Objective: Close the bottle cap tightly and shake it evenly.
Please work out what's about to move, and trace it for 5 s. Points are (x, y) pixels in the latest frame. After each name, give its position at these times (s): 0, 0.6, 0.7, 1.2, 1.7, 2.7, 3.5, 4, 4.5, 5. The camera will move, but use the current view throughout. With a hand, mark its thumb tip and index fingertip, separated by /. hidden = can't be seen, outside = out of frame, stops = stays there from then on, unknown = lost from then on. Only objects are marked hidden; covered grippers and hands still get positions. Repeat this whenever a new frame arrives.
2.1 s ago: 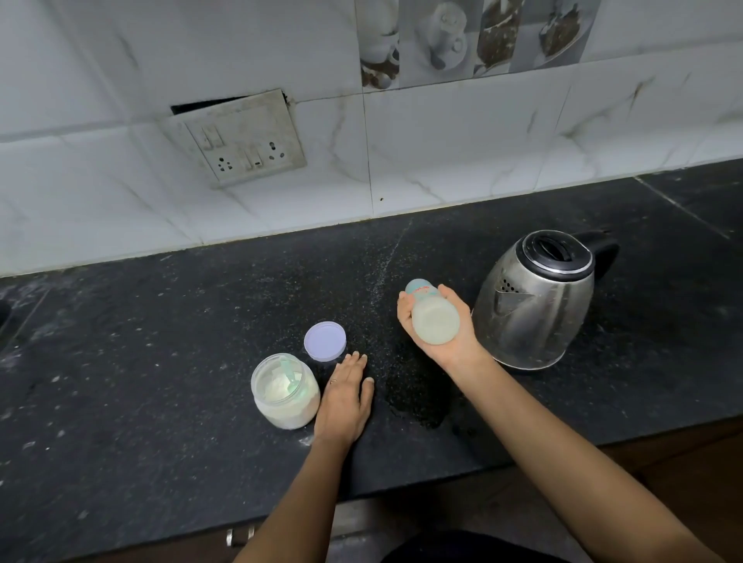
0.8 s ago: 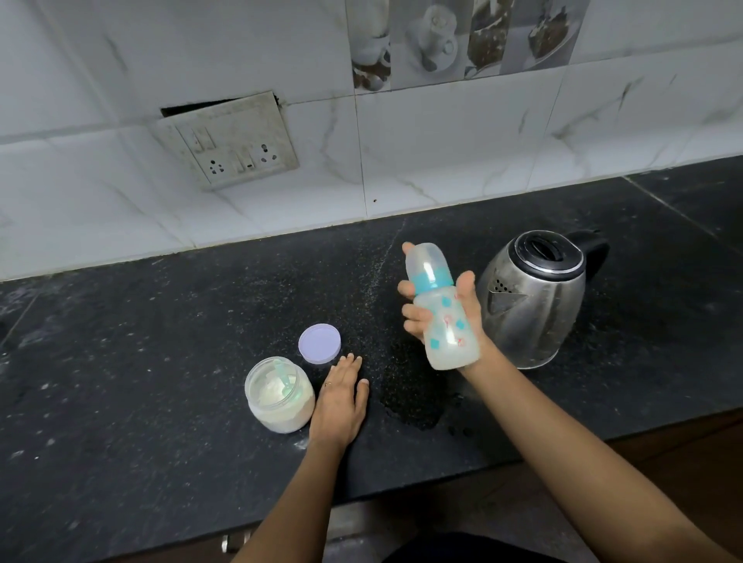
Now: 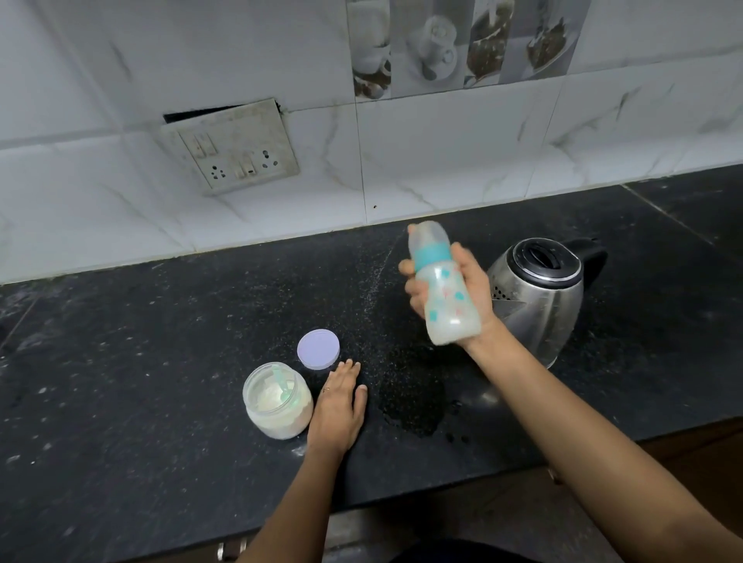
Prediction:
baby bottle with teal collar: (443, 286) (439, 311) (441, 297) (425, 321) (432, 322) (420, 313) (413, 336) (416, 338) (419, 343) (426, 326)
right hand: (437, 245)/(402, 248) (437, 256)/(406, 260) (455, 248)/(411, 267) (420, 278)/(378, 288) (422, 282)/(390, 291) (419, 280)/(407, 299) (420, 301)/(388, 314) (414, 303)/(389, 305) (411, 305)/(389, 310) (429, 288)/(396, 302)

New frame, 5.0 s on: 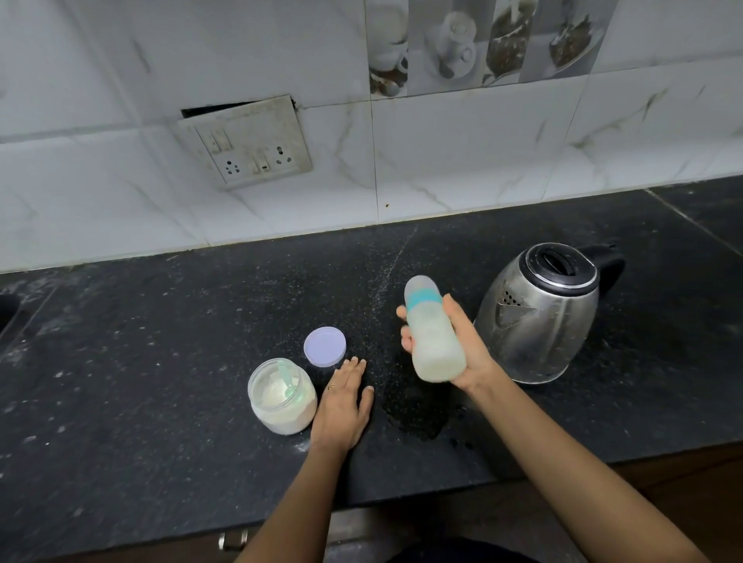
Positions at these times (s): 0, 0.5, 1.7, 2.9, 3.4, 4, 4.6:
baby bottle with teal collar: (432, 331) (418, 340) (435, 331) (424, 344) (437, 348) (421, 324) (425, 325)
right hand: (437, 293)/(403, 305) (417, 303)/(389, 312) (440, 298)/(403, 311) (424, 330)/(403, 307) (434, 326)/(402, 328) (427, 318)/(403, 292) (438, 308)/(408, 301)

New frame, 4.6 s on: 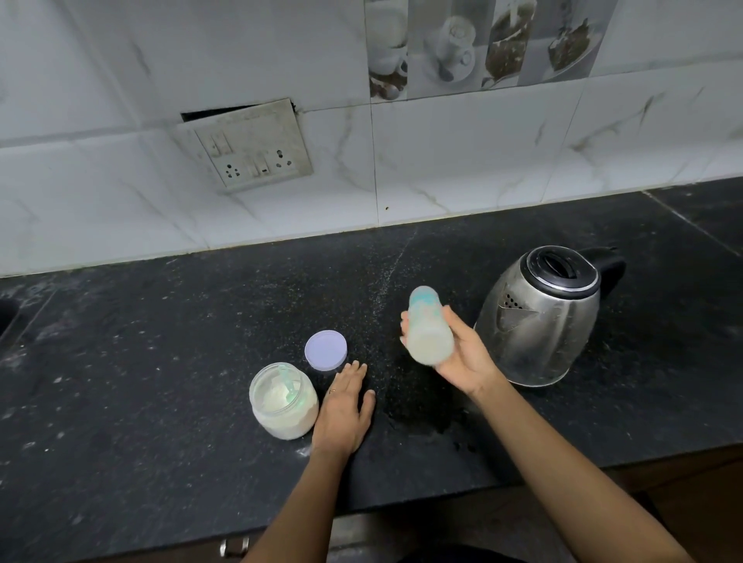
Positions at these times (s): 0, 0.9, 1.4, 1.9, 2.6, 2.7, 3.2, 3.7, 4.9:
baby bottle with teal collar: (427, 327) (437, 337) (429, 345) (429, 367) (429, 331) (426, 348) (425, 358) (435, 350) (431, 327)
right hand: (440, 310)/(409, 302) (429, 312)/(407, 298) (429, 325)/(404, 316) (420, 345)/(396, 315) (437, 313)/(400, 303) (422, 319)/(401, 303) (420, 335)/(400, 306) (434, 326)/(404, 315) (447, 286)/(407, 302)

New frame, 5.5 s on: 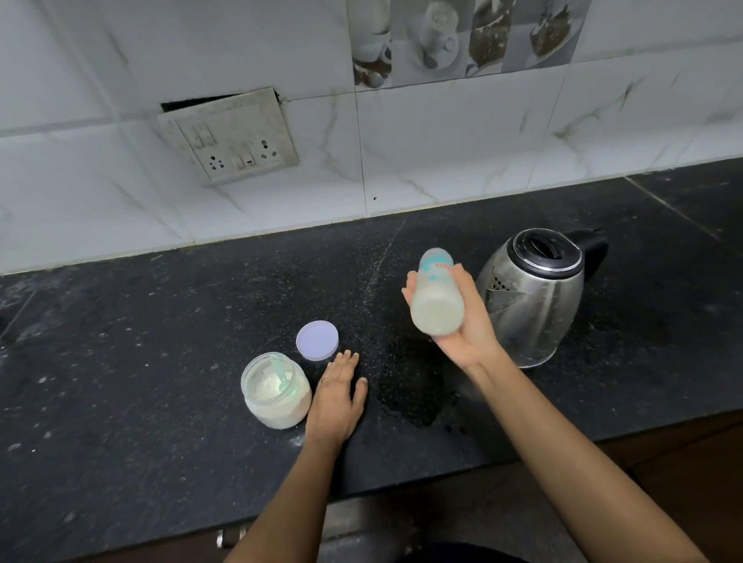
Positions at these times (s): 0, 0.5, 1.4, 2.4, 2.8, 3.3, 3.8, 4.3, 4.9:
baby bottle with teal collar: (437, 294) (430, 302) (424, 301) (416, 320) (419, 336) (422, 339) (401, 354) (399, 345) (413, 326)
right hand: (458, 273)/(414, 270) (446, 277)/(403, 276) (434, 275)/(417, 270) (424, 287)/(404, 299) (413, 299)/(393, 314) (412, 302)/(390, 313) (399, 334)/(392, 295) (395, 338)/(404, 282) (408, 316)/(425, 270)

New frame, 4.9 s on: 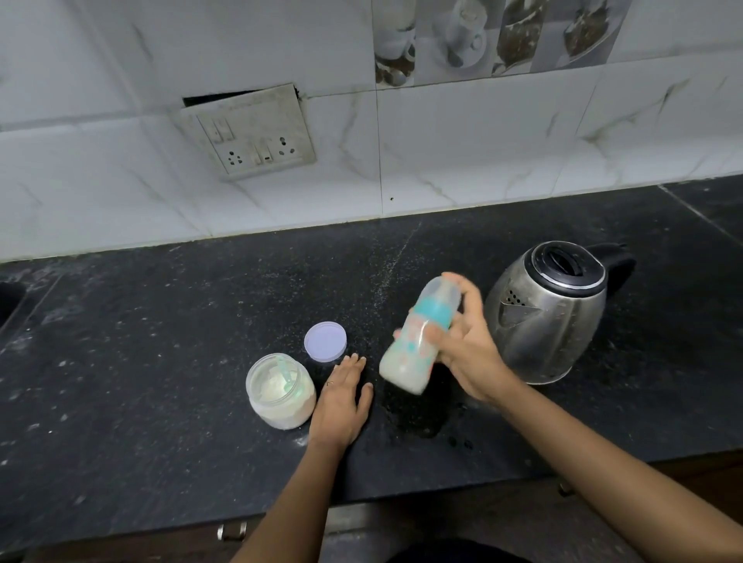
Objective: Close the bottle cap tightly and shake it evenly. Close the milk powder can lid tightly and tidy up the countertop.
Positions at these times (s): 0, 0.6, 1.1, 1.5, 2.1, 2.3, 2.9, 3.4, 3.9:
baby bottle with teal collar: (421, 334) (435, 314) (422, 324) (407, 351) (420, 333) (408, 359) stops
left hand: (368, 382)/(363, 355) (368, 381)/(363, 354) (368, 382)/(363, 355) (368, 384)/(364, 356) (367, 382)/(363, 356) (367, 382)/(363, 356) (365, 381)/(361, 356) (337, 441)/(341, 417) (296, 425)/(249, 379)
right hand: (415, 327)/(437, 278) (436, 306)/(453, 273) (422, 313)/(440, 277) (403, 334)/(416, 287) (416, 322)/(434, 290) (405, 348)/(415, 303) (404, 373)/(405, 322) (414, 385)/(404, 331) (317, 371)/(328, 315)

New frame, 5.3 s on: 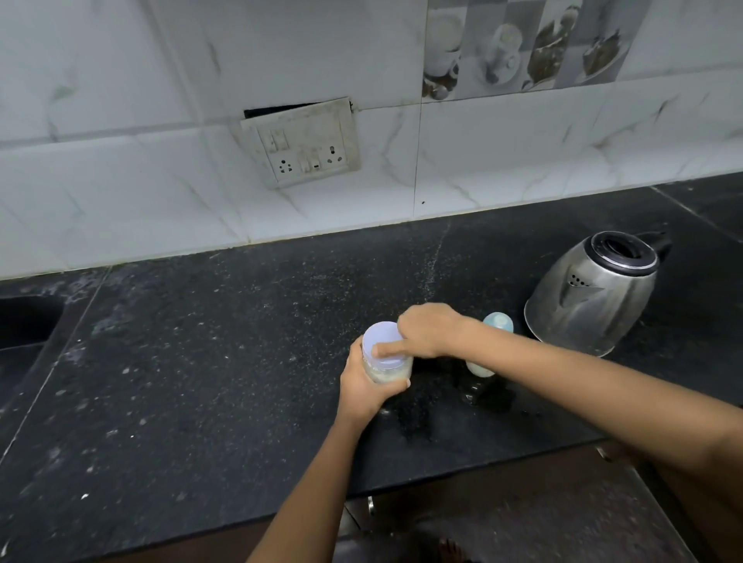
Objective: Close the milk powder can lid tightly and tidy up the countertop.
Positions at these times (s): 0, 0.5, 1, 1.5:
clear jar of milk powder: (388, 362) (382, 364) (384, 363) (386, 347)
round lavender lid: (384, 344) (377, 341) (381, 340) (383, 326)
left hand: (409, 383)/(375, 338) (415, 384)/(380, 341) (416, 390)/(356, 351) (403, 373)/(371, 339)
right hand: (373, 353)/(413, 340) (364, 356)/(366, 320) (473, 393)/(491, 373) (481, 365)/(485, 336)

